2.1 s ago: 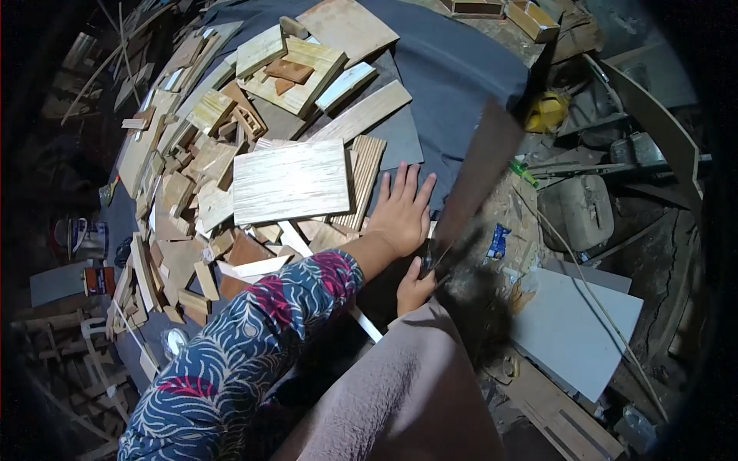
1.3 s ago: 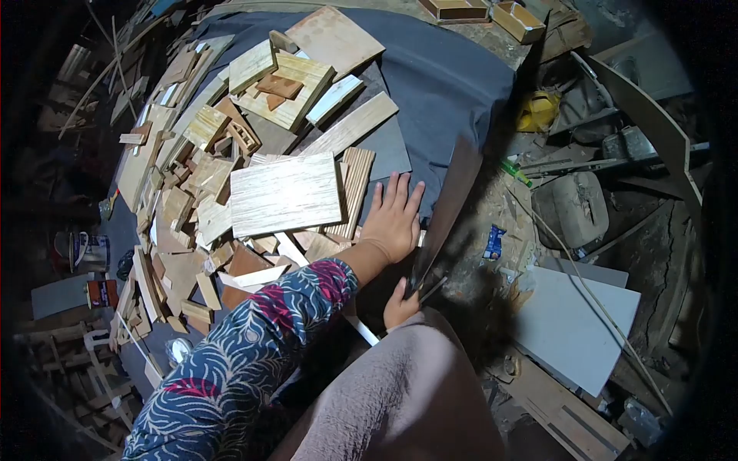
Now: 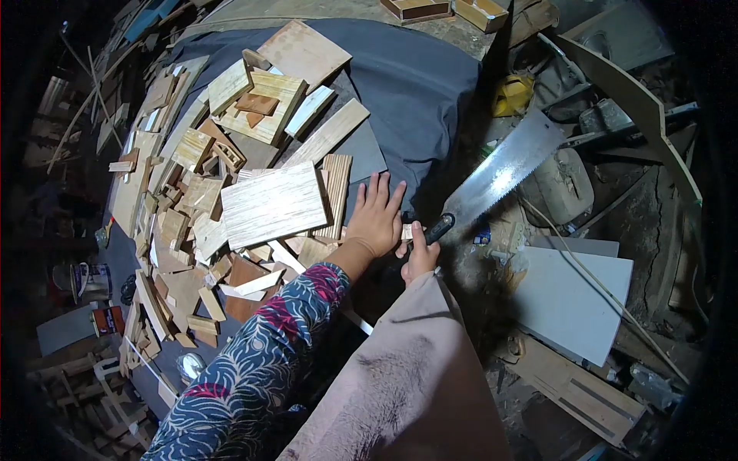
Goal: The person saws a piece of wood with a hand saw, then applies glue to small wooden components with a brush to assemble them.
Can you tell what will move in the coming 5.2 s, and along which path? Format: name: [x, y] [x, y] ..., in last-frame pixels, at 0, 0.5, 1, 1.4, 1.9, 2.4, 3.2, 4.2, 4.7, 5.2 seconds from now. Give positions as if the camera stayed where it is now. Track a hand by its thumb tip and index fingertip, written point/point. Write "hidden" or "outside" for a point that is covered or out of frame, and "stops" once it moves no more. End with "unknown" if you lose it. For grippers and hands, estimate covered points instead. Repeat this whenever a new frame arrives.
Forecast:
hand saw with orange and black handle: [475, 194] [485, 200] [444, 215] [425, 217] [426, 202] [428, 204] [432, 218] [402, 248] [382, 235] [372, 231]
left hand: [397, 214]/[401, 182] [398, 212]/[401, 181] [398, 212]/[399, 181] [398, 212]/[400, 182] [400, 214]/[404, 183] [400, 213]/[404, 182] [401, 217]/[408, 185] [401, 219]/[415, 186] [410, 227]/[419, 186] [398, 216]/[423, 189]
right hand: [415, 222]/[412, 230] [415, 227]/[412, 233] [401, 273]/[402, 276] [388, 279]/[391, 283] [391, 271]/[394, 276] [389, 270]/[395, 274] [387, 267]/[393, 268] [382, 273]/[393, 268] [376, 272]/[387, 267] [368, 269]/[385, 263]

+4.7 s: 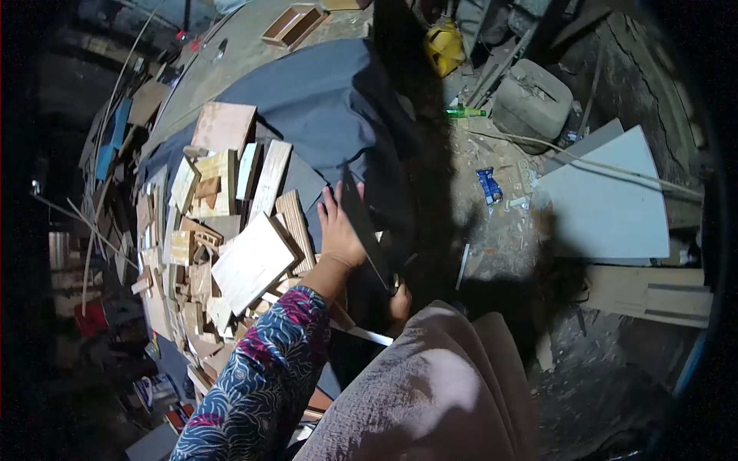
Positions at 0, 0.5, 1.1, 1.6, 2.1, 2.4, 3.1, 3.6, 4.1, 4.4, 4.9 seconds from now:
hand saw with orange and black handle: [371, 244] [361, 245] [344, 243] [330, 228] [339, 222] [378, 207] [386, 215] [402, 140] [269, 288] [234, 361] [258, 165]
short flat wooden strip: [377, 240] [381, 238] [381, 238] [383, 239] [383, 240] [377, 243] [374, 241] [368, 239] [314, 382] [255, 404] [262, 401]
left hand: [375, 225]/[360, 183] [358, 220]/[363, 183] [358, 220]/[362, 185] [360, 216]/[363, 182] [367, 222]/[360, 182] [362, 225]/[359, 183] [363, 221]/[360, 184] [338, 195]/[330, 176] [313, 392]/[298, 376] [254, 407]/[255, 401] [259, 406]/[264, 403]
right hand: [382, 281]/[391, 272] [375, 282]/[389, 269] [377, 286]/[385, 272] [370, 276]/[386, 259] [377, 279]/[389, 272] [377, 276]/[382, 282] [381, 284]/[387, 280] [383, 239]/[390, 242] [330, 371]/[340, 368] [313, 408]/[327, 403] [323, 212]/[341, 189]

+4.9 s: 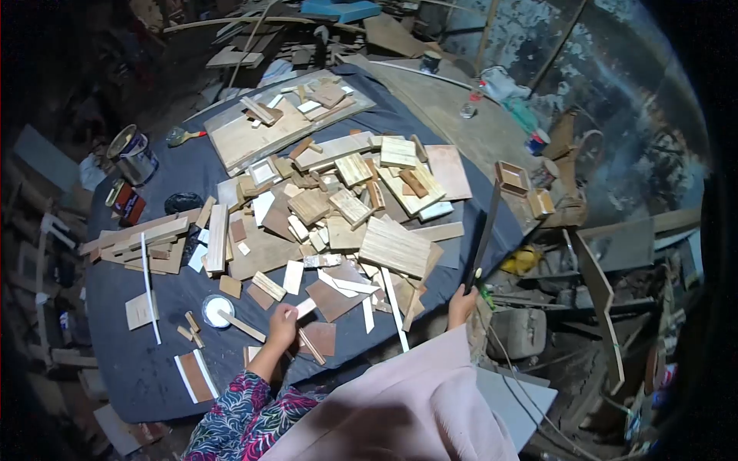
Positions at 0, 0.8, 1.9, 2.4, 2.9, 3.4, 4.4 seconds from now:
hand saw with orange and black handle: [480, 248] [464, 234] [448, 246] stops
short flat wooden strip: [302, 309] [321, 295] [252, 353] [250, 353] [250, 353] [266, 348] [251, 353]
small square pale wooden panel with raised edge: [253, 356] [253, 356] [253, 356] [253, 356] [261, 368] stops
left hand: [294, 309]/[292, 310] [317, 306]/[315, 299] [243, 356]/[243, 346] [225, 352]/[228, 353] [249, 372]/[240, 363] [252, 375]/[247, 371] [250, 363]/[243, 350]
right hand: [463, 284]/[473, 285] [457, 243]/[464, 236] outside unknown

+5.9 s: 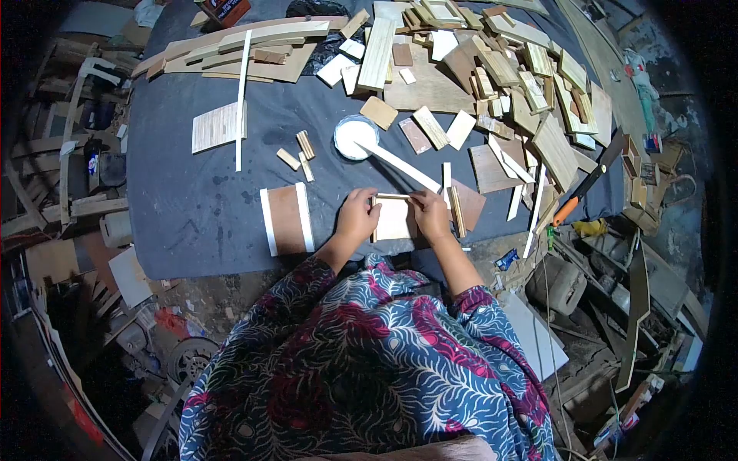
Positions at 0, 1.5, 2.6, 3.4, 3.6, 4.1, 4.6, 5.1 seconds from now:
narrow layered plywood stick: [457, 212] [485, 191] [479, 186] stops
left hand: [379, 206]/[375, 191] [380, 202]/[381, 197] [380, 211]/[379, 188] [384, 218]/[390, 193] [384, 218]/[390, 193] [382, 216]/[376, 187] [395, 224]/[392, 194] [392, 224]/[393, 195]
right hand: [412, 200]/[411, 195] [455, 190]/[460, 180] [405, 202]/[402, 195] [427, 201]/[425, 195] [415, 202]/[413, 195] [413, 197]/[411, 192] [417, 200]/[413, 193] [444, 209]/[446, 204]

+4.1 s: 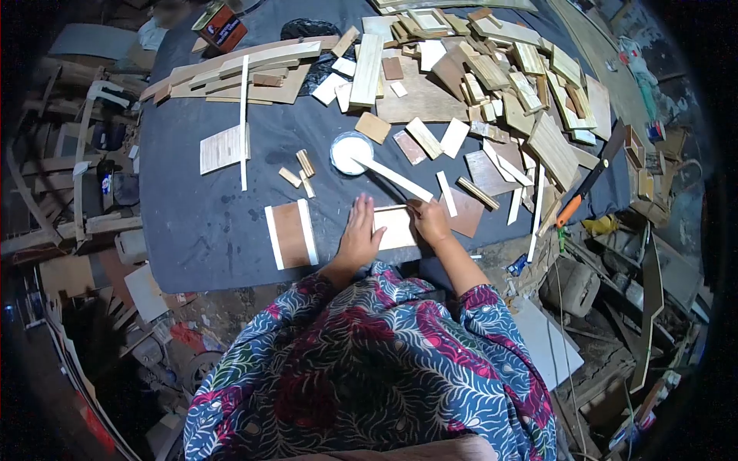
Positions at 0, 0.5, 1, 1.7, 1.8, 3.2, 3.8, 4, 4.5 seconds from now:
thick rectangular pale wood block: [524, 93] [524, 93] [524, 93] [524, 93] [524, 93] [500, 53] [516, 60] stops
small tan wood block: hidden hidden hidden hidden hidden [419, 19] [414, 18] [424, 16] [441, 15]
left hand: [380, 227]/[372, 200] [393, 235]/[389, 206] [390, 235]/[389, 207] [389, 235]/[389, 208] [389, 235]/[390, 208] [386, 229]/[388, 207] [381, 237]/[384, 211] [383, 234]/[384, 214] [392, 233]/[392, 214]
right hand: [411, 208]/[409, 203] [414, 210]/[411, 204] [441, 217]/[443, 212] [513, 134]/[525, 125] [514, 127]/[527, 117] [501, 71]/[507, 48] [421, 33]/[418, 24] [435, 16]/[435, 15] [403, 39]/[400, 28]

